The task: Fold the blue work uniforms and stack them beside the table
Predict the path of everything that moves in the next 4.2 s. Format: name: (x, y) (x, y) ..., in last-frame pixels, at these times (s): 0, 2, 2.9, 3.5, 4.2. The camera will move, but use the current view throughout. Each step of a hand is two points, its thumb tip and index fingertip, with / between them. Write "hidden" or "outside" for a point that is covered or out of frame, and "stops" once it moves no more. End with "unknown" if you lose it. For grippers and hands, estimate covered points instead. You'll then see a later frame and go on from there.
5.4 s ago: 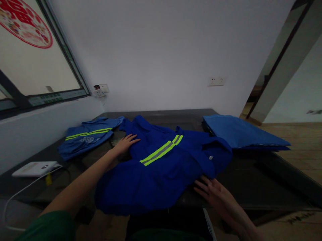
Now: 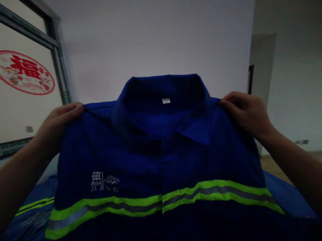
dark blue work shirt with reflective stripe: (162, 204) (160, 231) (160, 227) (159, 228) (157, 219)
left hand: (93, 109)/(98, 114) (149, 180)/(149, 174) (141, 170)/(143, 166) (144, 167)/(146, 167) (145, 158)/(145, 156)

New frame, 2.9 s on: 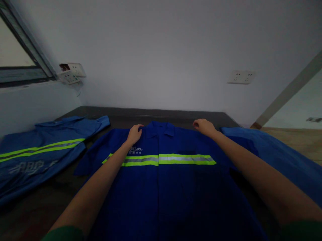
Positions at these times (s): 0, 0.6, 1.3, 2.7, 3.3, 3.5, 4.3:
left hand: (141, 129)/(144, 126) (146, 127)/(147, 126) (146, 117)/(146, 116) (148, 122)/(149, 111) (151, 114)/(150, 113) (150, 114)/(149, 112) (149, 110)/(145, 111)
right hand: (196, 127)/(194, 126) (175, 127)/(175, 128) (177, 120)/(179, 119) (186, 119)/(181, 115) (177, 118)/(177, 115) (177, 118)/(177, 112) (174, 114)/(178, 114)

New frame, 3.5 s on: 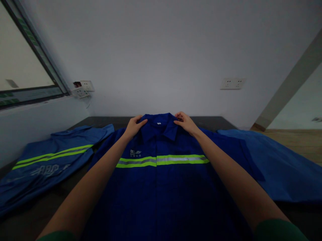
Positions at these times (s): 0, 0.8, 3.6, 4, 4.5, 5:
left hand: (149, 120)/(148, 119) (148, 117)/(145, 118) (73, 143)/(67, 146) (83, 158)/(80, 158) (75, 138)/(75, 138) (64, 169)/(58, 164)
right hand: (173, 123)/(173, 118) (170, 119)/(173, 119) (146, 146)/(148, 140) stops

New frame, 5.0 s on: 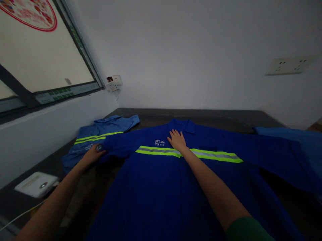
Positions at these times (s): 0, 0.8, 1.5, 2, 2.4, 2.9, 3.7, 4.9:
dark blue work shirt with reflective stripe: (180, 174) (179, 175) (180, 181) (181, 187) (180, 186) (181, 184) (180, 188) (181, 192)
left hand: (105, 149)/(101, 144) (122, 156)/(127, 150) (124, 154)/(131, 150) (125, 155)/(129, 155) (126, 156)/(128, 159) (125, 155)/(129, 154) (118, 178)/(121, 163) outside

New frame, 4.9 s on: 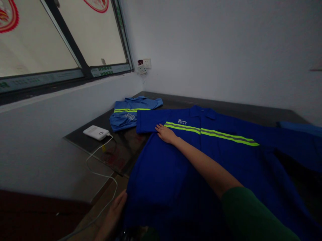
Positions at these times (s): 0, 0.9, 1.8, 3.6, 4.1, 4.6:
dark blue work shirt with reflective stripe: (200, 155) (202, 160) (212, 170) (202, 174) (207, 176) (221, 172)
left hand: (130, 189)/(132, 190) (192, 197)/(203, 184) outside (125, 214)/(124, 195) unknown
right hand: (158, 134)/(155, 128) (240, 183)/(229, 172) outside outside outside outside

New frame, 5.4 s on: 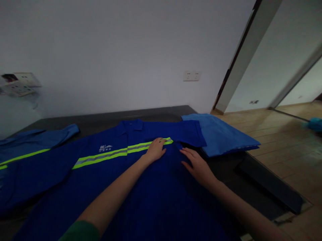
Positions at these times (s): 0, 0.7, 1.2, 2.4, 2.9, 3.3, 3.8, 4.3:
left hand: (165, 149)/(166, 140) (174, 145)/(179, 142) (175, 146)/(178, 145) (172, 143)/(178, 140) (173, 144)/(178, 140) (169, 141)/(173, 136) (171, 141)/(175, 139) (173, 143)/(176, 141)
right hand: (183, 161)/(179, 151) (178, 145)/(178, 144) (190, 147)/(184, 143) (182, 152)/(178, 151) (179, 149)/(175, 142) (179, 145)/(176, 139) (178, 147)/(176, 141) (180, 150)/(179, 148)

